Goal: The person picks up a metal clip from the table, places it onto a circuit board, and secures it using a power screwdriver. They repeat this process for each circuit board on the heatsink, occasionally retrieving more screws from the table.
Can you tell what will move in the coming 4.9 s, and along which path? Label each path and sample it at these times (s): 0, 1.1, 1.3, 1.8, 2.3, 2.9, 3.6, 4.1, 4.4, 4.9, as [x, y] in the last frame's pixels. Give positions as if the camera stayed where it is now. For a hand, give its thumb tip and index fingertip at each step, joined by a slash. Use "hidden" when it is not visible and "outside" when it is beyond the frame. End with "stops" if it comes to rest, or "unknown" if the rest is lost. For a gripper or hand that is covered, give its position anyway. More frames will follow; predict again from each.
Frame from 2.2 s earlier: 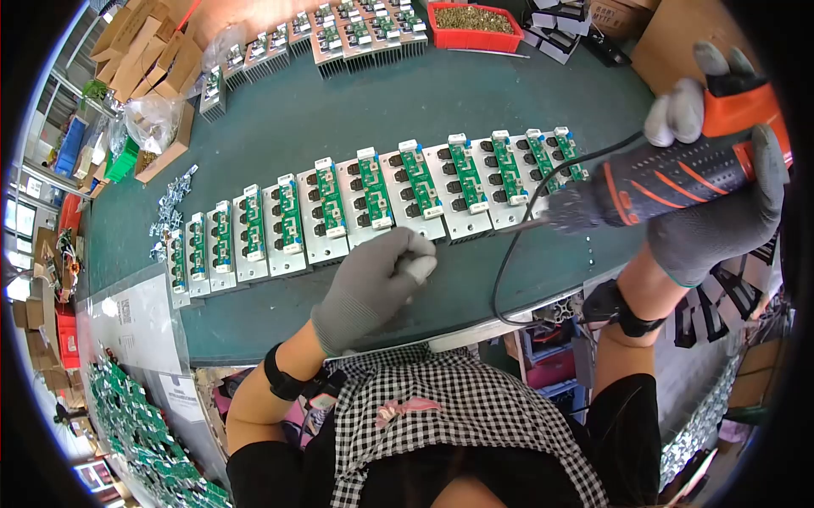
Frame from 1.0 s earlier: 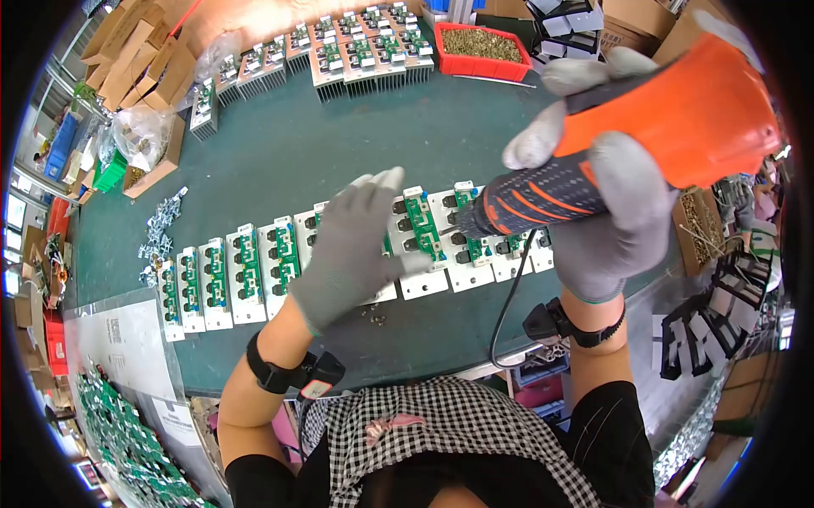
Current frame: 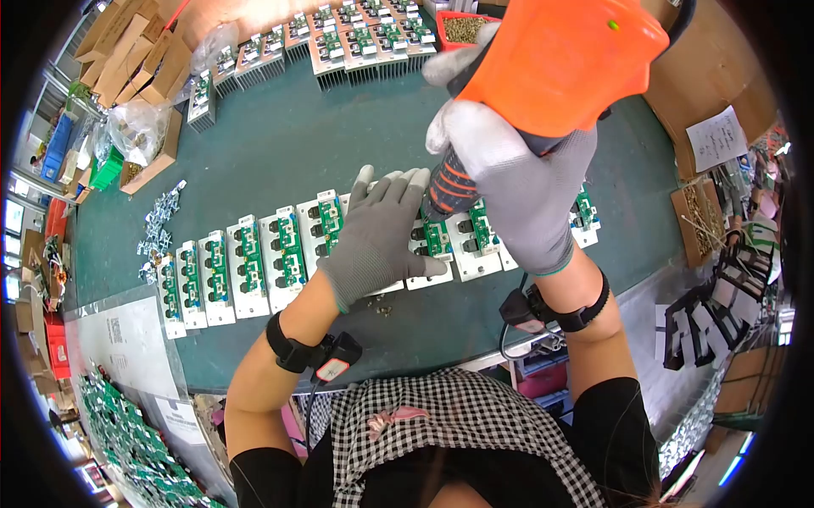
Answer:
orange and black power screwdriver: [534, 89] [631, 292] [650, 288] [675, 292] [658, 276] [677, 219] [654, 180] [620, 129] [615, 118] [639, 126]
left hand: [435, 267]/[420, 174] [429, 312]/[428, 294] [441, 311]/[440, 297] [468, 311]/[463, 294] [460, 313]/[446, 298] [476, 275]/[474, 259] [476, 249]/[469, 231] [488, 260]/[471, 164] [486, 261]/[467, 171] [485, 256]/[471, 175]
right hand: [474, 107]/[488, 39] [631, 311]/[636, 163] [662, 309]/[674, 179] [705, 321]/[724, 190] [681, 290]/[683, 165] [713, 239]/[702, 115] [705, 177]/[681, 75] [606, 126]/[608, 62] [584, 120]/[588, 58] [572, 131]/[598, 85]

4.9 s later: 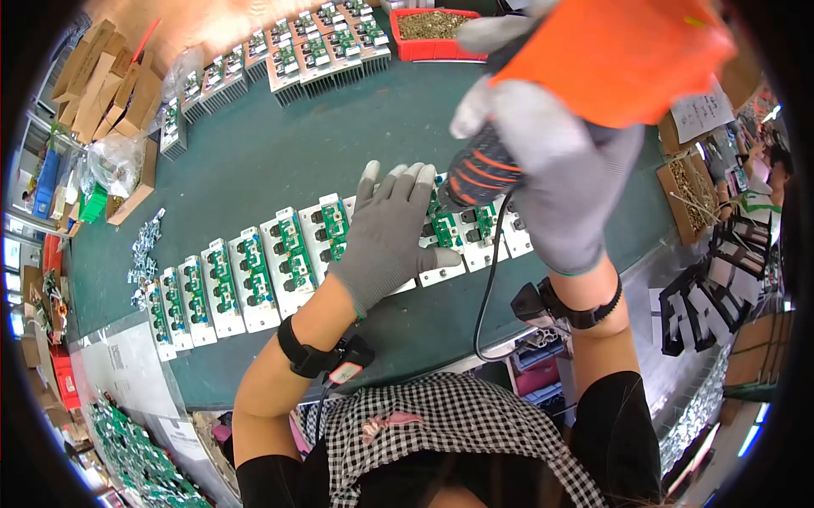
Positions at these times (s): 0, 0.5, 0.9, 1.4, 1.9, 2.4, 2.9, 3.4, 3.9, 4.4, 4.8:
orange and black power screwdriver: [579, 86] [525, 275] [675, 299] [695, 260] [675, 162] [639, 115] [646, 110] [672, 146] [679, 149] [654, 116] [634, 108]
left hand: [450, 257]/[426, 174] [366, 268]/[366, 235] [436, 311]/[439, 296] [456, 288]/[459, 277] [502, 260]/[484, 164] unknown
right hand: [488, 109]/[514, 45] [445, 301]/[473, 219] [670, 326]/[692, 183] [706, 271]/[715, 158] [669, 166]/[668, 100] [601, 108]/[605, 55] [630, 113]/[615, 64] [698, 173]/[691, 108] [705, 184]/[695, 104] [646, 122]/[630, 75] [599, 103]/[589, 69]

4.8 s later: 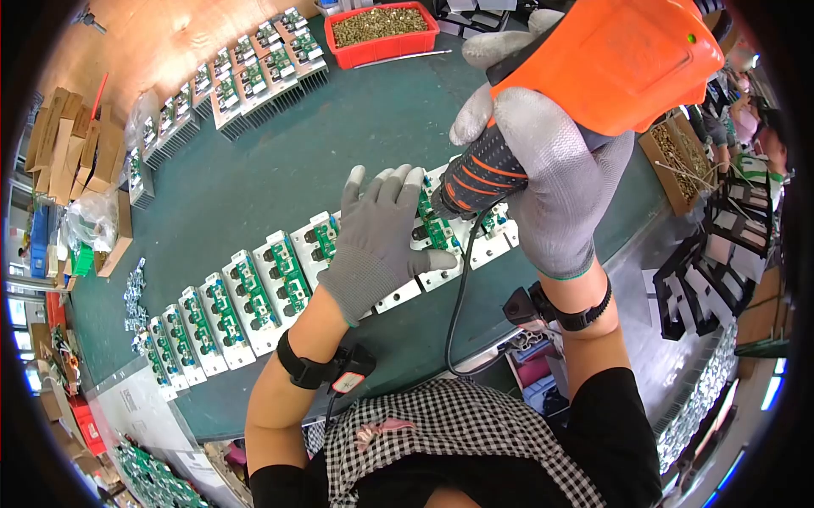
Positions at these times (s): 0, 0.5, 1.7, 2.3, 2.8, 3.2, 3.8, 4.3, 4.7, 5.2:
orange and black power screwdriver: [572, 91] [533, 70] [599, 412] [652, 348] [698, 302] [681, 137] [638, 91] [607, 74] [635, 269] [638, 318]
left hand: [459, 267]/[413, 173] [455, 266]/[416, 186] [400, 348]/[397, 325] [442, 341]/[431, 322] [458, 315]/[442, 300] [479, 251]/[445, 150] [497, 243]/[453, 149] [493, 238]/[455, 153] [419, 218]/[413, 140] [423, 327]/[418, 303]
right hand: [515, 95]/[496, 48] [462, 88]/[454, 59] [601, 451]/[675, 261] [676, 374]/[694, 220] [719, 322]/[711, 178] [663, 136]/[666, 77] [616, 80]/[614, 37] [561, 67]/[582, 31] [551, 294]/[585, 176] [604, 346]/[631, 183]

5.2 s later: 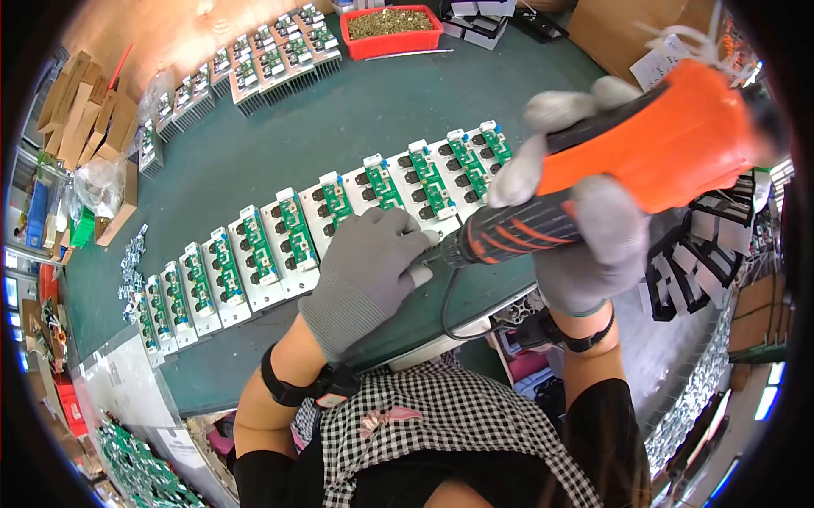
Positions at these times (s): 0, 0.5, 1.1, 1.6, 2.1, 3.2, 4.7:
orange and black power screwdriver: [610, 171] [660, 157] [659, 139] [665, 113] [675, 111] [638, 68] [709, 122]
left hand: [424, 270]/[420, 247] [445, 246]/[448, 229] [452, 227]/[454, 210] [499, 197]/[491, 177] [483, 190]/[486, 173] [517, 185]/[490, 113] [428, 304]/[427, 287]
right hand: [587, 188]/[580, 81] [691, 166]/[663, 55] [686, 140]/[658, 56] [668, 110]/[646, 60] [679, 114]/[671, 69] [611, 52]/[624, 34] [699, 104]/[706, 101]

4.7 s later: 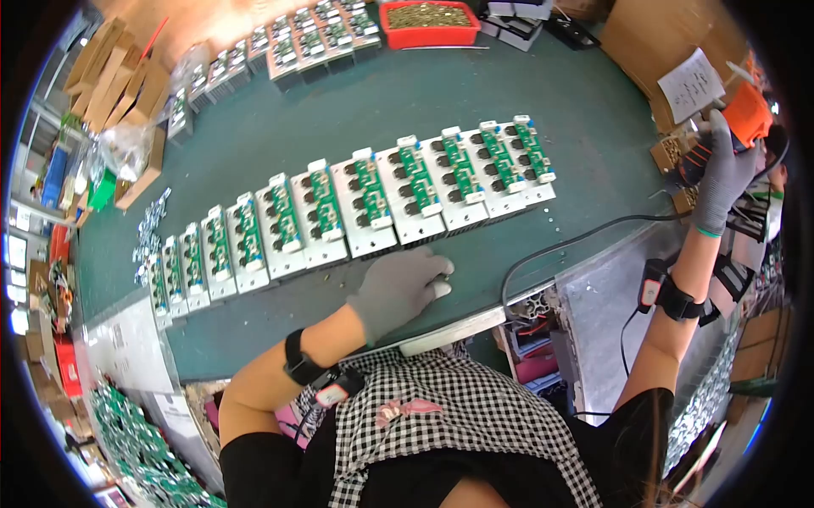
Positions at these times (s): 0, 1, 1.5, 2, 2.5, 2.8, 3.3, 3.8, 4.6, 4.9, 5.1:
orange and black power screwdriver: [725, 133] [668, 121] [673, 120] [677, 100] [676, 126] [684, 123] [100, 210] [130, 124] [175, 148] [138, 163] [101, 179]
row of heatsinks with green circuit boards: [322, 210] [322, 210] [322, 210] [322, 210] [322, 210] [316, 219] [199, 244] stops
handful of metal clips: [150, 226] [150, 226] [150, 226] [150, 226] [150, 226] [150, 226] [150, 226] [164, 206] [210, 186] stops
left hand: [446, 286]/[446, 269] [336, 291]/[336, 281] [348, 297]/[349, 288] [408, 21]/[405, 14] [199, 118]/[201, 114] [153, 280]/[163, 283] [148, 271]/[155, 264] [166, 203]/[155, 196] [132, 263]/[134, 229] [148, 253]/[152, 219] [161, 225]/[166, 195]
right hand: [716, 114]/[723, 113] [656, 96]/[663, 88] [659, 98]/[666, 91] [663, 84]/[668, 72] [667, 108]/[667, 113] [710, 89]/[685, 71] unknown

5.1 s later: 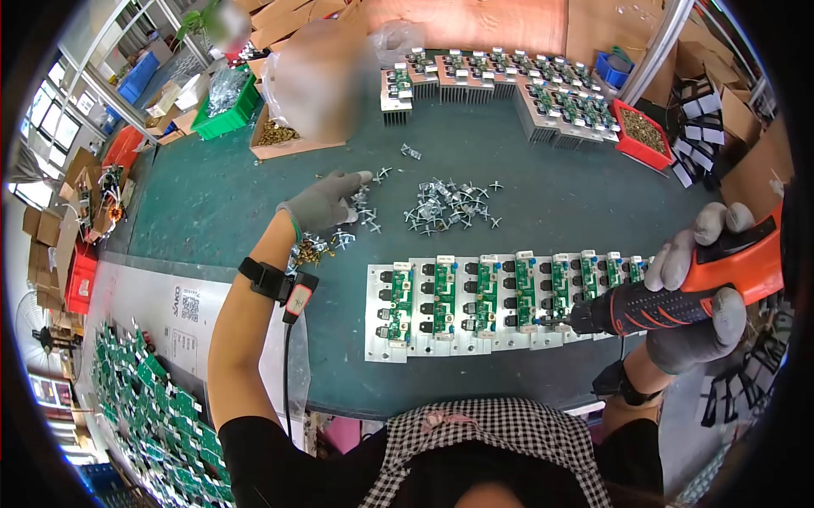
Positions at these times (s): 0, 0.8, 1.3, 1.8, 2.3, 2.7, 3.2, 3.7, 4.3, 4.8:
orange and black power screwdriver: [693, 286] [556, 202] [471, 228] [479, 212] [428, 180] [369, 168] [391, 178] [394, 174] [383, 178] [576, 159]
small metal clip with screw: hidden [381, 228] [375, 279] [373, 277] [381, 280] [381, 282] hidden hidden hidden [389, 277]
left hand: [348, 214]/[368, 181] [381, 245]/[377, 220] [376, 297]/[379, 271] [377, 294]/[374, 272] [378, 296]/[379, 277] [382, 296]/[377, 276] [407, 324]/[415, 273] [386, 297]/[384, 266] [381, 294]/[384, 276] [424, 232]/[425, 220]
right hand: [725, 298]/[720, 188] [548, 229]/[535, 76] [417, 250]/[418, 138] [398, 231]/[400, 134] [359, 216]/[358, 153] [312, 217]/[316, 174] [332, 209]/[334, 167] [336, 207]/[330, 173] [332, 206]/[318, 165] [556, 164]/[563, 75]

